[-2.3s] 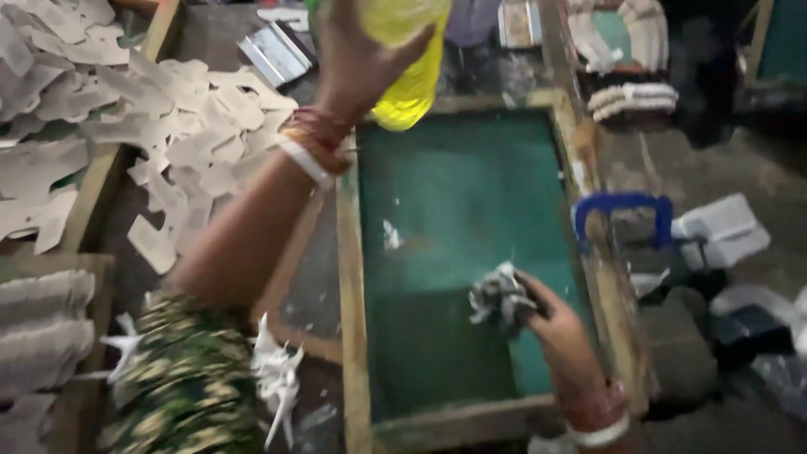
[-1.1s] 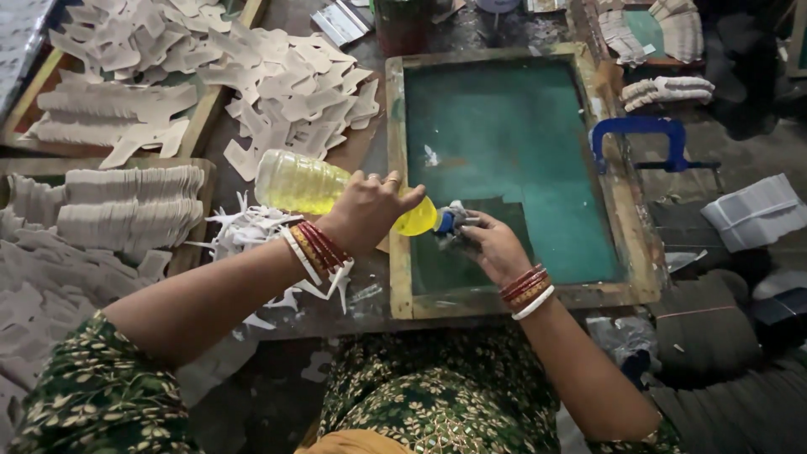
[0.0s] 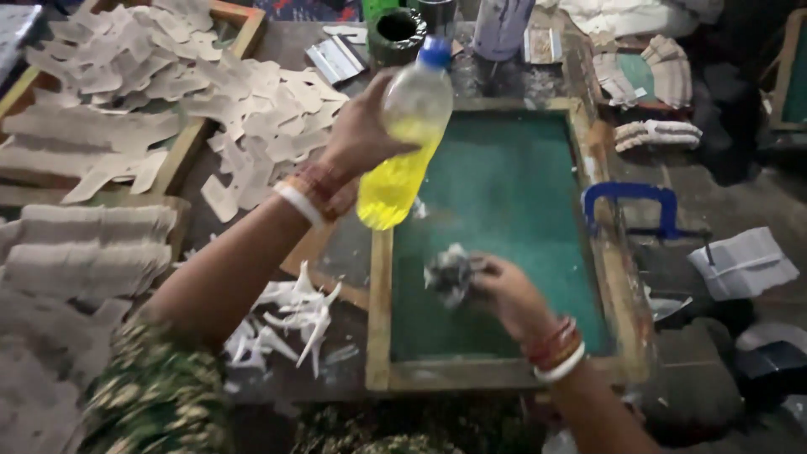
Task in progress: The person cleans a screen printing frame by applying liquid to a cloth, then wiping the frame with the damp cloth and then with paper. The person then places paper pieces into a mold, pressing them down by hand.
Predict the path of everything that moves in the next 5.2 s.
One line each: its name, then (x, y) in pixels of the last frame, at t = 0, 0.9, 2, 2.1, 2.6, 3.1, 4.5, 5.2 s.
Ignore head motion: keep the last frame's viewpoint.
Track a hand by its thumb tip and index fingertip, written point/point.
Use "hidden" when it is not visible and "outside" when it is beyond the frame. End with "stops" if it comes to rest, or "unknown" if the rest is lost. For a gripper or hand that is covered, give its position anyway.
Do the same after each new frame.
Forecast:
plastic bottle of yellow liquid: (406, 136) (376, 116) stops
crumpled grey cloth: (451, 274) (501, 307) (434, 310) (431, 276) (451, 275) (406, 359) (435, 276) (391, 356)
wooden printing frame with green screen: (498, 237) (498, 237) (454, 246) (457, 246) (456, 246) (453, 241) (446, 244) (447, 237)
left hand: (421, 144)/(405, 71) (436, 209)/(447, 184) (381, 431)/(375, 397) (382, 430)/(375, 397) (378, 431)/(372, 391) (379, 432)/(374, 395) (376, 427)/(371, 385) (378, 422)/(371, 384)
right hand: (472, 277)/(458, 259) (521, 314)/(517, 296) (451, 309)/(431, 315) (451, 286)/(434, 289) (475, 292)/(461, 291) (419, 367)/(412, 354) (452, 275)/(431, 279) (413, 345)/(392, 351)

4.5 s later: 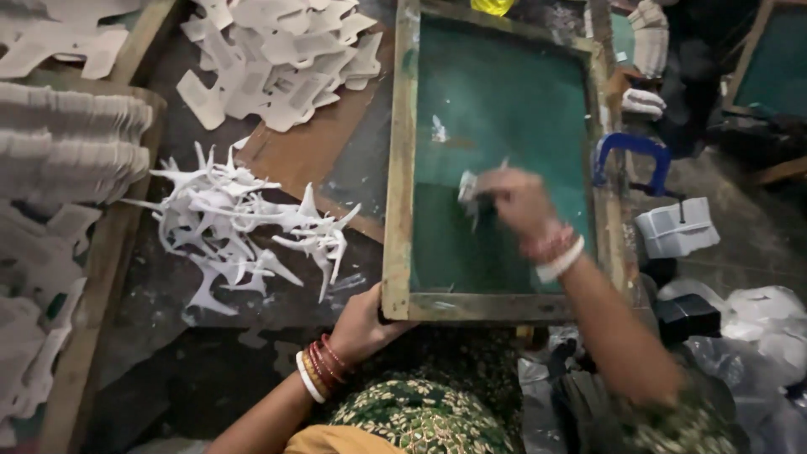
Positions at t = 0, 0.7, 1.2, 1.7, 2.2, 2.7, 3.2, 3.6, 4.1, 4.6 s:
crumpled grey cloth: (475, 193) (424, 262) (425, 268) (458, 207) (429, 212) (446, 188) (457, 201) (455, 189) (449, 194) (482, 211)
right hand: (493, 194)/(472, 195) (448, 254)/(427, 257) (459, 279)/(437, 282) (477, 206)/(460, 195) (446, 225)/(429, 226) (457, 200)/(444, 199) (472, 216)/(458, 213) (466, 203)/(449, 191) (457, 208)/(442, 202) (493, 230)/(478, 237)

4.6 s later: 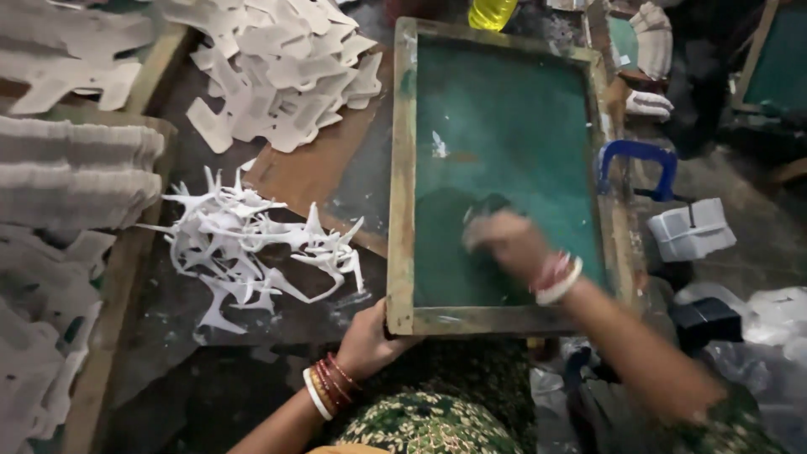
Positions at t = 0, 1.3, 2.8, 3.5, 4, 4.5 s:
crumpled grey cloth: (480, 223) (447, 287) hidden hidden hidden hidden
wooden printing frame with green screen: (504, 174) (505, 173) (454, 247) (471, 164) (476, 161) (479, 160)
bunch of white paper scraps: (250, 246) (250, 246) (250, 246) (250, 246) (231, 230) (445, 166)
left hand: (420, 335)/(410, 304) (423, 334)/(412, 302) (434, 275)/(421, 236) (457, 278)/(443, 257) (419, 299)/(407, 279) (413, 306)/(403, 276)
right hand: (492, 242)/(478, 248) (461, 290)/(451, 284) (238, 347)/(213, 340) (138, 248)/(122, 252) (236, 235)/(209, 188) (477, 143)/(453, 127)

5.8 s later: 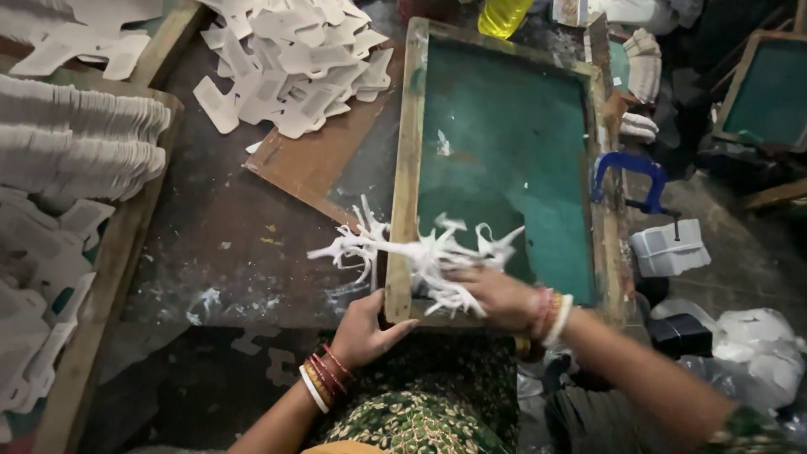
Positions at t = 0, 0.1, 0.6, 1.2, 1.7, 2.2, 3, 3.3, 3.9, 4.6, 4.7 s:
bunch of white paper scraps: (435, 259) (465, 248) (481, 273) (474, 254) (449, 255) (434, 247) (427, 267) (520, 272) (327, 182) (295, 185) (291, 192)
left hand: (412, 324)/(401, 296) (413, 325)/(402, 300) (412, 323)/(402, 296) (413, 321)/(404, 294) (413, 319)/(403, 296) (410, 316)/(400, 292) (410, 319)/(399, 294) (407, 318)/(386, 310) (363, 268)/(362, 249) (241, 229)/(235, 212) (297, 279)/(297, 267)
right hand: (465, 294)/(444, 269) (480, 272)/(466, 243) (527, 294)/(513, 286) (496, 259)/(495, 249) (461, 281)/(458, 262) (448, 266)/(452, 241) (463, 296)/(445, 297) (561, 276)/(542, 274) (370, 156)/(370, 135) (586, 351)/(579, 339) (592, 365)/(582, 349)

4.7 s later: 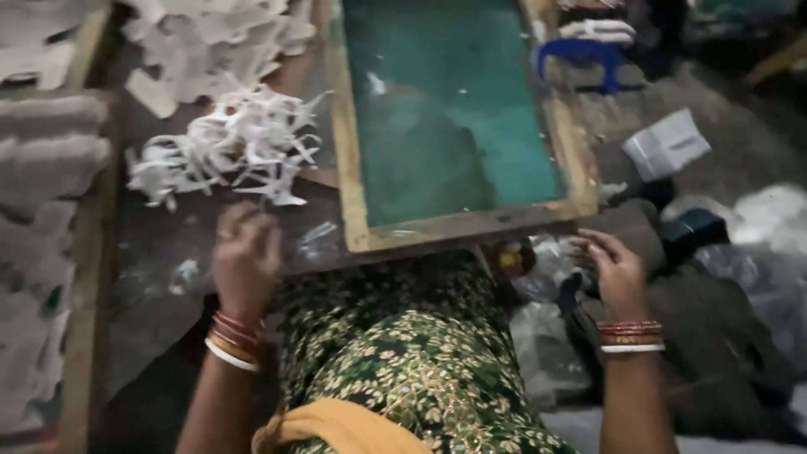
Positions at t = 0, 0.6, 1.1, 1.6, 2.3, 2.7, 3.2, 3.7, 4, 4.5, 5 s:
bunch of white paper scraps: (237, 149) (232, 141) (178, 139) stops
blue C-clamp: (579, 54) (579, 54) (579, 54) (598, 85) (590, 67) (578, 58) (571, 58) (577, 49) (561, 71) (564, 68) (580, 65)
left hand: (271, 232)/(267, 220) (288, 189)/(291, 154) (305, 134)/(288, 132) (571, 98)/(578, 65) (568, 75)/(563, 53) (551, 65)/(548, 42) (549, 71)/(543, 40) (548, 70)/(539, 44) (544, 74)/(538, 51) (541, 72)/(539, 51) (548, 84)/(542, 62)
right hand: (591, 246)/(579, 234) (585, 235)/(579, 246) (648, 180)/(645, 179) (611, 121)/(609, 135) (624, 108)/(611, 118) (622, 98)/(608, 103) (599, 93)/(596, 95) (582, 62)/(578, 81) (581, 88)/(574, 102) (589, 98)/(589, 99) (650, 76)/(627, 74)

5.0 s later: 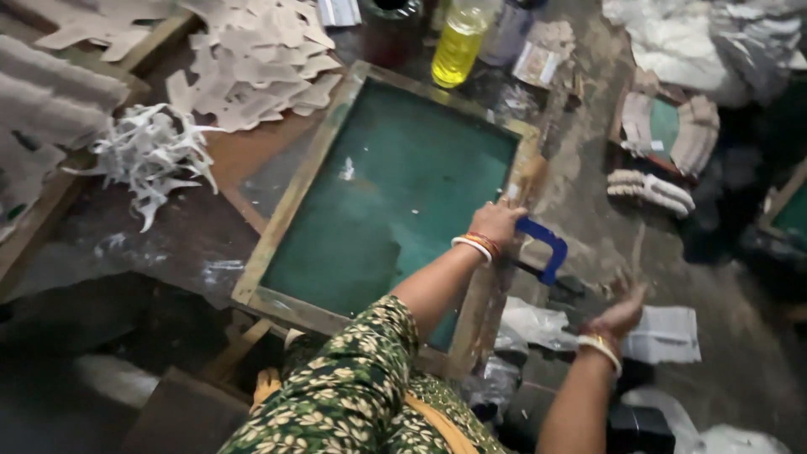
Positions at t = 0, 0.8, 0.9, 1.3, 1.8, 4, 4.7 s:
wooden printing frame with green screen: (391, 212) (391, 212) (391, 212) (391, 212) (391, 212) outside hidden
blue C-clamp: (546, 242) (539, 258) (509, 248) (175, 175) (144, 179) outside outside
left hand: (520, 241)/(525, 217) (508, 226)/(519, 222) (480, 228)/(484, 218) (194, 209)/(181, 212) (165, 211)/(127, 206) outside outside
right hand: (642, 286)/(624, 269) (590, 334)/(584, 329) (581, 346)/(569, 336) (567, 304)/(558, 297) (528, 306)/(526, 296) outside (774, 238)/outside

